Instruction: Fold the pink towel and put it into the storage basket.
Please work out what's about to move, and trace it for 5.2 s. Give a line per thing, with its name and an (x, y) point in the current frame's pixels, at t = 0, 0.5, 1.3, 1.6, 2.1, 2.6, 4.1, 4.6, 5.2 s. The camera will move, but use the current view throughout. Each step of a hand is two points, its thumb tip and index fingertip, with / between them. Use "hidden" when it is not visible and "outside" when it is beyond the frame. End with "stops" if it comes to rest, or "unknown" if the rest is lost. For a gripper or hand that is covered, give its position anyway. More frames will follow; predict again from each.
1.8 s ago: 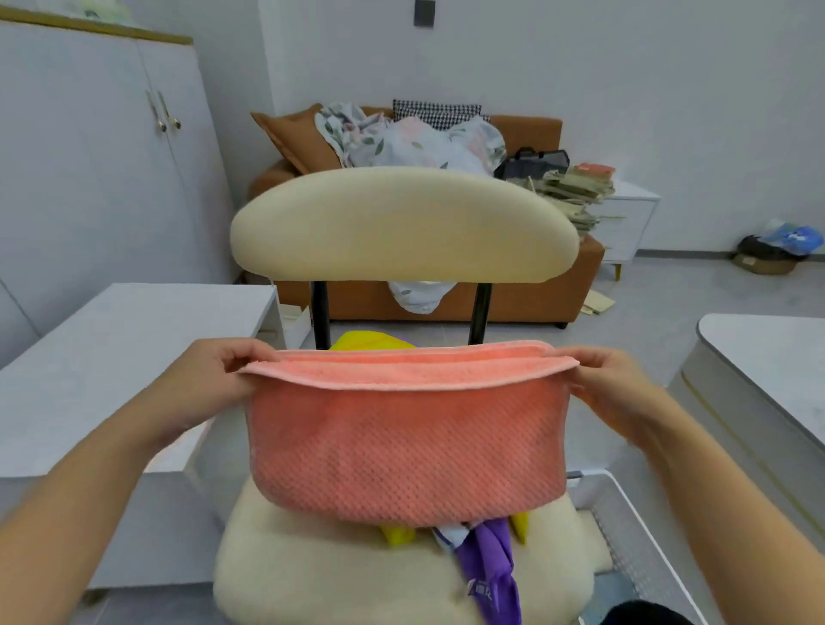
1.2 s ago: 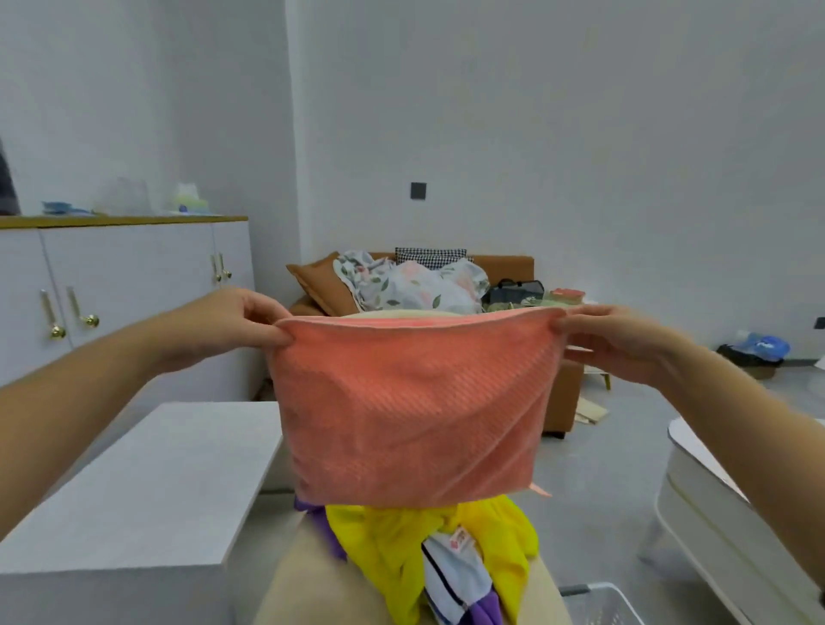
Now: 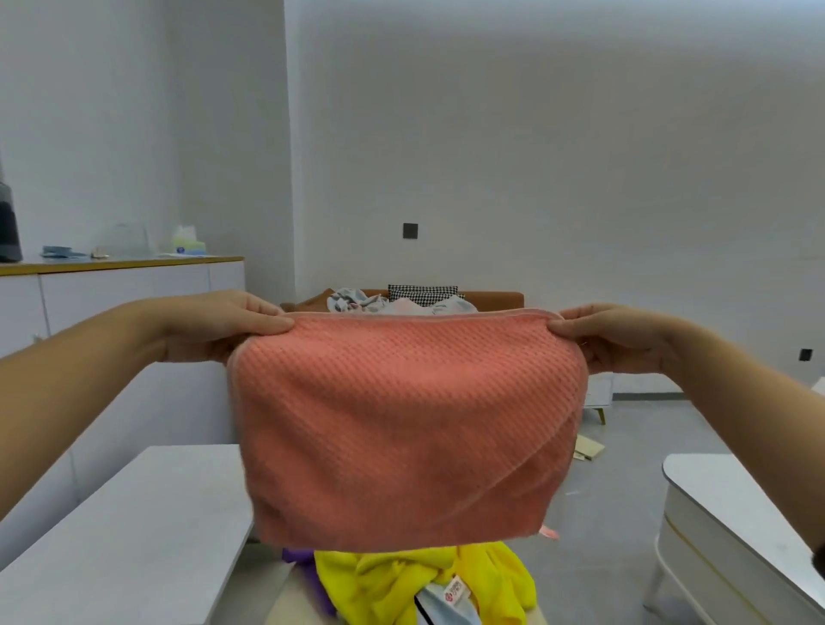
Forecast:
pink towel: (407, 428) (407, 453) (402, 515) (405, 529) (407, 573) (409, 585) (407, 574) (402, 499) (413, 550)
left hand: (304, 337)/(299, 351) (306, 333)/(311, 342) (319, 374)/(322, 383) (321, 418)/(326, 424) (283, 571)/(294, 561) outside outside/(343, 609) (299, 471)/(299, 464) (327, 495)/(322, 503)
right hand: (559, 338)/(528, 345) (515, 342)/(506, 349) (491, 386)/(489, 391) (490, 422)/(486, 429) (527, 560)/(528, 555) outside (521, 622)/(520, 614) (521, 479)/(516, 474) (512, 499)/(504, 509)

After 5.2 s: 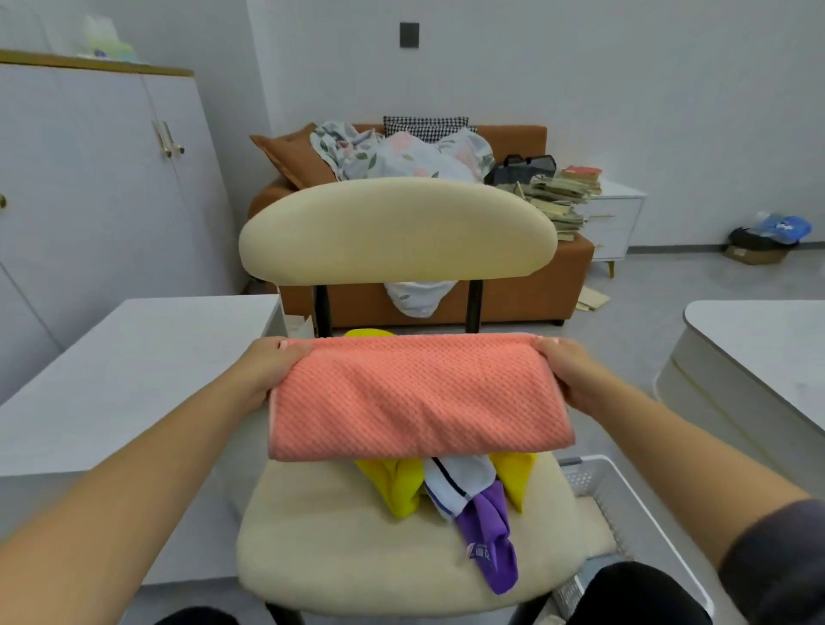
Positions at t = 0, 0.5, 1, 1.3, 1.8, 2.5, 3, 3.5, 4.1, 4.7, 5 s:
pink towel: (418, 396) (413, 407) (412, 407) (401, 353) (405, 362) (409, 384) (424, 379) (416, 340) (413, 378) (415, 389) (405, 345)
left hand: (316, 343)/(312, 351) (304, 372)/(297, 383) (318, 371)/(315, 387) (288, 336)/(291, 345) (303, 316)/(295, 317) (342, 326)/(349, 312) (368, 348)/(367, 333) (401, 274)/(401, 255) (372, 321)/(375, 325) (364, 349)/(372, 347) (365, 305)/(372, 311)
right hand: (533, 344)/(521, 355) (517, 354)/(517, 375) (495, 369)/(510, 385) (510, 314)/(505, 305) (494, 298)/(482, 288) (448, 305)/(438, 301) (461, 310)/(453, 294) (451, 276)/(431, 247) (443, 346)/(451, 321) (450, 347)/(441, 342) (440, 309)/(434, 310)

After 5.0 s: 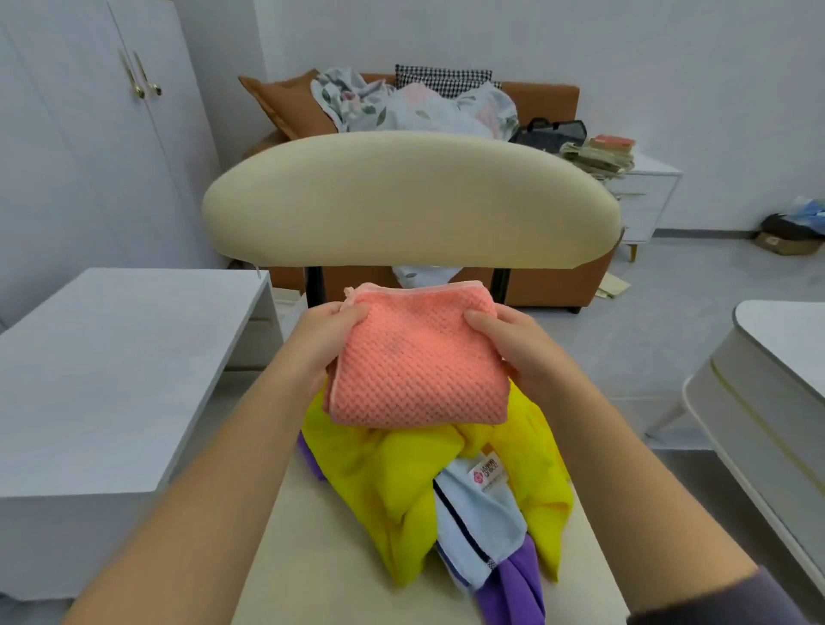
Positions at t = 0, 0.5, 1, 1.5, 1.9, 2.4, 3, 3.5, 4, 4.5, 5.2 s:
pink towel: (418, 356) (427, 472) (416, 452) (415, 450) (422, 446) (424, 388) (410, 417) (419, 413) (438, 463) (733, 545) (706, 491)
left hand: (367, 300)/(375, 308) (349, 443)/(353, 454) (344, 438)/(335, 488) (337, 455)/(346, 452) (352, 496)/(378, 436) (355, 387)/(360, 359) (350, 380)/(350, 393) (375, 385)/(363, 373) (396, 522)/(399, 351) (702, 472)/(691, 398) (665, 468)/(659, 473)
right hand: (465, 310)/(457, 312) (501, 449)/(482, 441) (487, 427)/(493, 459) (493, 437)/(483, 430) (490, 481)/(474, 424) (471, 411)/(467, 357) (468, 392)/(459, 407) (472, 399)/(472, 402) (467, 458)/(492, 417) (690, 498)/(728, 367) (722, 498)/(695, 482)

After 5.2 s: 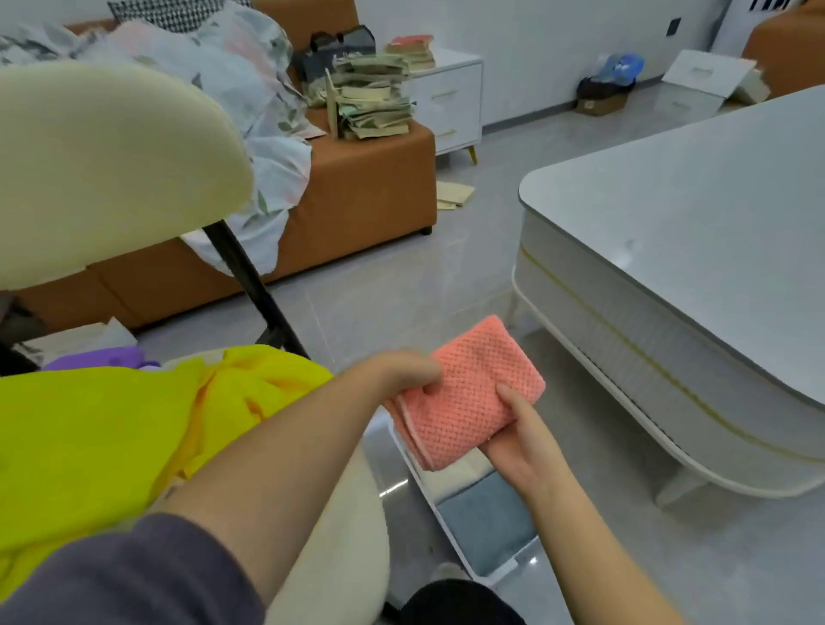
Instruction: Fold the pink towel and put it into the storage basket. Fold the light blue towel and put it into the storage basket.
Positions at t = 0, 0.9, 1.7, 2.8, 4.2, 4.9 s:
pink towel: (467, 392) (464, 441) (449, 442) (442, 438) stops
light blue striped towel: (171, 586) (171, 586) (171, 586) (171, 586) (171, 586) (27, 515)
yellow cloth: (142, 432) (142, 432) (142, 432) (142, 432) (262, 424) (178, 449)
left hand: (429, 384)/(430, 390) (446, 432)/(445, 417) (455, 467)/(432, 425) (400, 364)/(396, 377) (66, 534)/(50, 439) outside
right hand: (491, 389)/(475, 380) (464, 447)/(465, 444) (468, 456)/(465, 422) (448, 378)/(428, 348) (114, 424)/(119, 426) (18, 420)/(48, 439)

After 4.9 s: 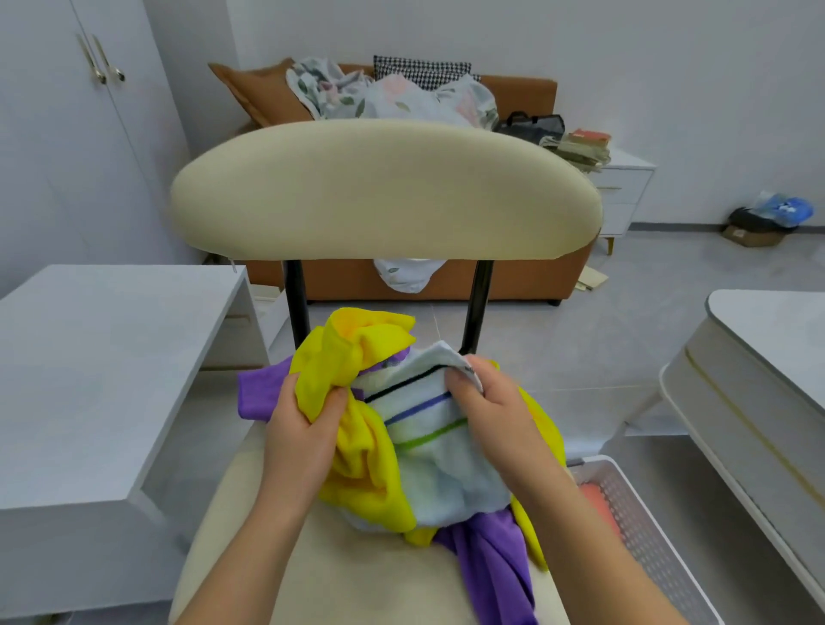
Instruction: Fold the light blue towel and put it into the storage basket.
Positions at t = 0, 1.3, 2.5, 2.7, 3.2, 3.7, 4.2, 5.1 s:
light blue striped towel: (428, 438) (426, 450) (432, 330) (699, 247) hidden hidden hidden hidden
yellow cloth: (357, 419) (325, 450) (281, 412) stops
left hand: (338, 384)/(330, 367) (305, 384)/(306, 367) (350, 186)/(340, 202) outside unknown
right hand: (443, 370)/(437, 388) (413, 386)/(445, 394) outside/(627, 7) outside unknown

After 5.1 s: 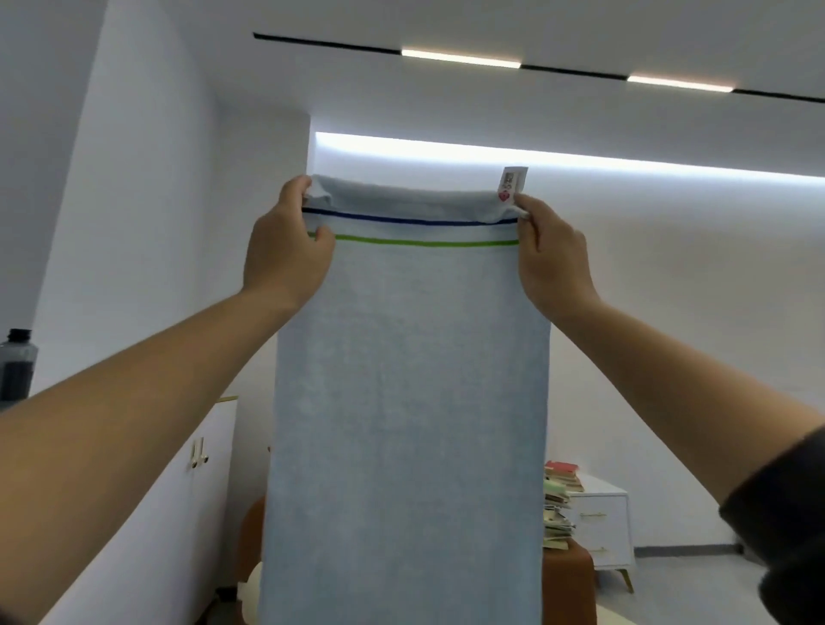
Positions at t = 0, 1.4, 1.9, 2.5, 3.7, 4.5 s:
light blue striped towel: (407, 425) outside outside outside outside outside
left hand: (318, 215)/(307, 171) outside outside outside outside outside
right hand: (530, 213)/(514, 193) outside outside outside outside outside

